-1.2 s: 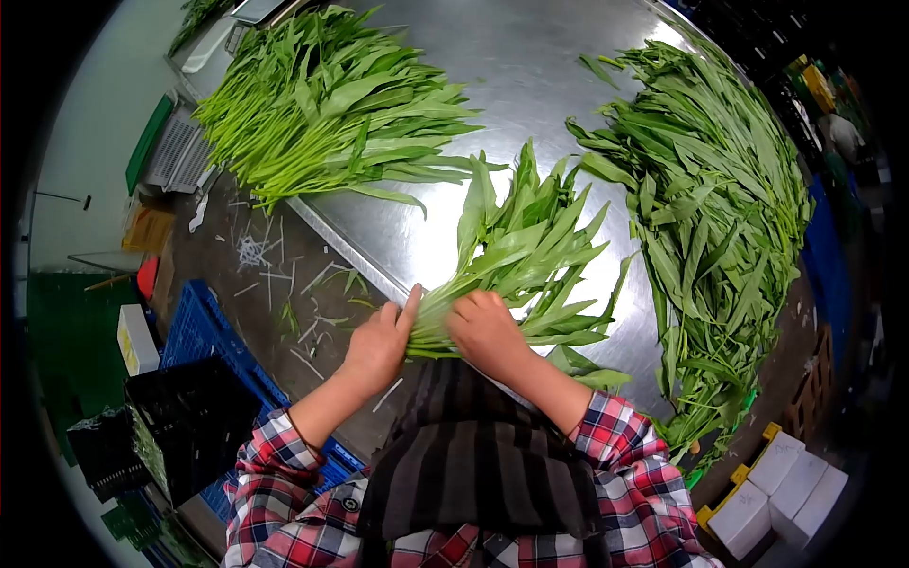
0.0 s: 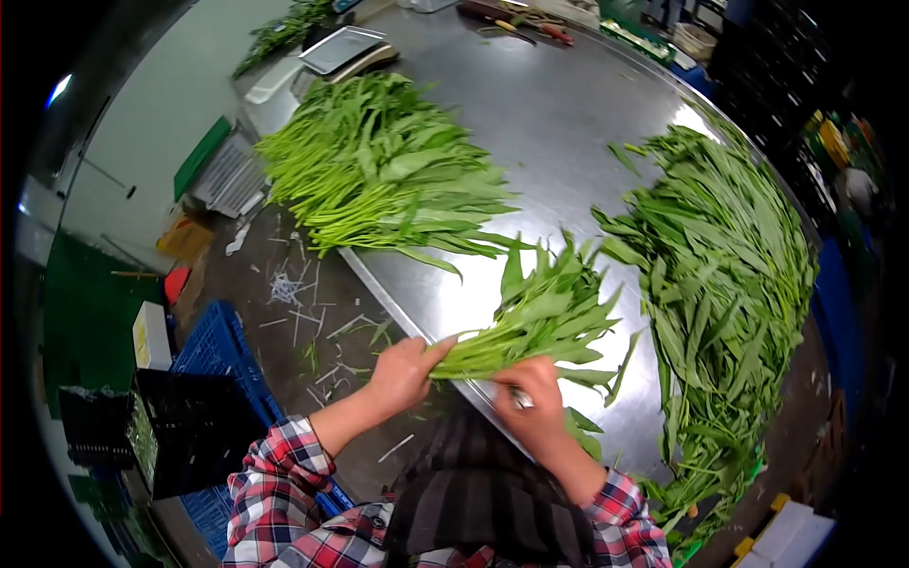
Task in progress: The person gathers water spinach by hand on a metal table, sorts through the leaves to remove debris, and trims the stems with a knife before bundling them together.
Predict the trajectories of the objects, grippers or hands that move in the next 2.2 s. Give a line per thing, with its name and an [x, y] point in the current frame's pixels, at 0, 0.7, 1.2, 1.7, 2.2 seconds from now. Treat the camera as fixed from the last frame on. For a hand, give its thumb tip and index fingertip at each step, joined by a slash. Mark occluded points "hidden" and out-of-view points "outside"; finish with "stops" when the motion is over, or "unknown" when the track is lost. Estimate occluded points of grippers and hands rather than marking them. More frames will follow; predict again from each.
bunch of water spinach: [528, 321] [425, 240] [441, 226] [424, 235] [424, 235]
knife with wooden handle: [692, 510] [692, 510] [692, 510] [692, 510] [702, 534]
loose spinach leaf scraps: [582, 430] [576, 416] [570, 443] [552, 441] [552, 441]
left hand: [421, 370]/[449, 337] [390, 293]/[393, 231] [398, 261]/[414, 223] [371, 235]/[377, 198] [609, 463]/[654, 428]
right hand: [497, 390]/[498, 379] [536, 421]/[536, 409] [579, 443]/[595, 422] [660, 541]/[675, 536] [697, 548]/[705, 543]

